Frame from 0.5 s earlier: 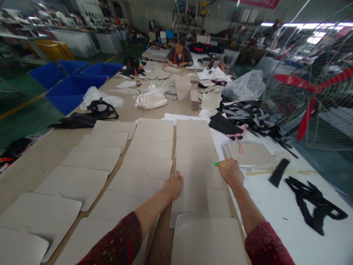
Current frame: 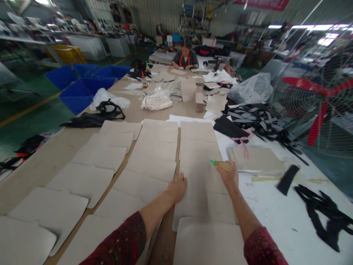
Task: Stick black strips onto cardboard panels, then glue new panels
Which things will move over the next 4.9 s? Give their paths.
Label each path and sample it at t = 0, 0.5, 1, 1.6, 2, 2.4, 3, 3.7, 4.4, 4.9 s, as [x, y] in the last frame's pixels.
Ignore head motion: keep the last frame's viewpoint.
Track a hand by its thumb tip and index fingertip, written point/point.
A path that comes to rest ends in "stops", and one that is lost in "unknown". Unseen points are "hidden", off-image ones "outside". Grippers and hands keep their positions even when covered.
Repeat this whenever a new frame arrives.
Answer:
glue bottle with green nozzle: [222, 166] [200, 164] [199, 162] [201, 151] [197, 149] [196, 147] [207, 148] [222, 150] [219, 140] [218, 137]
left hand: [186, 191]/[187, 181] [188, 187]/[188, 179] [188, 186]/[187, 179] [187, 170]/[188, 161] [182, 179]/[186, 162] [186, 165]/[184, 161] [186, 158]/[185, 154] [186, 157]/[185, 153] [185, 155]/[184, 150] unknown
right hand: [216, 166]/[224, 162] [197, 166]/[202, 160] [197, 165]/[201, 159] [199, 153]/[204, 147] [196, 150]/[199, 146] [195, 149]/[197, 144] unknown

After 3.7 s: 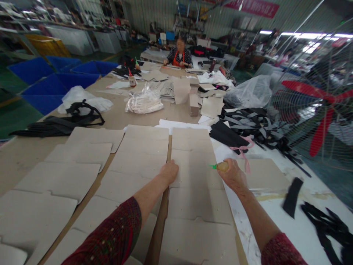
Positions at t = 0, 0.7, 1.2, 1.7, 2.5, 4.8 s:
glue bottle with green nozzle: [222, 166] [217, 153] [216, 149] [213, 146] [190, 145] [211, 135]
right hand: [220, 168]/[224, 163] [213, 154]/[220, 150] [214, 149]/[219, 146] [209, 147]/[214, 143] [190, 147]/[191, 142] [208, 136]/[214, 133]

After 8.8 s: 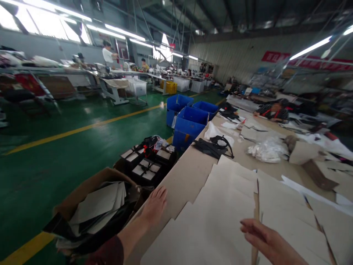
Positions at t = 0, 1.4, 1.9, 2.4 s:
bunch of black strips: [210, 147] [210, 146] [212, 127] [206, 138]
right hand: [246, 236]/[239, 226] [206, 149]/[205, 149] [211, 134]/[212, 133] [209, 133]/[209, 134]

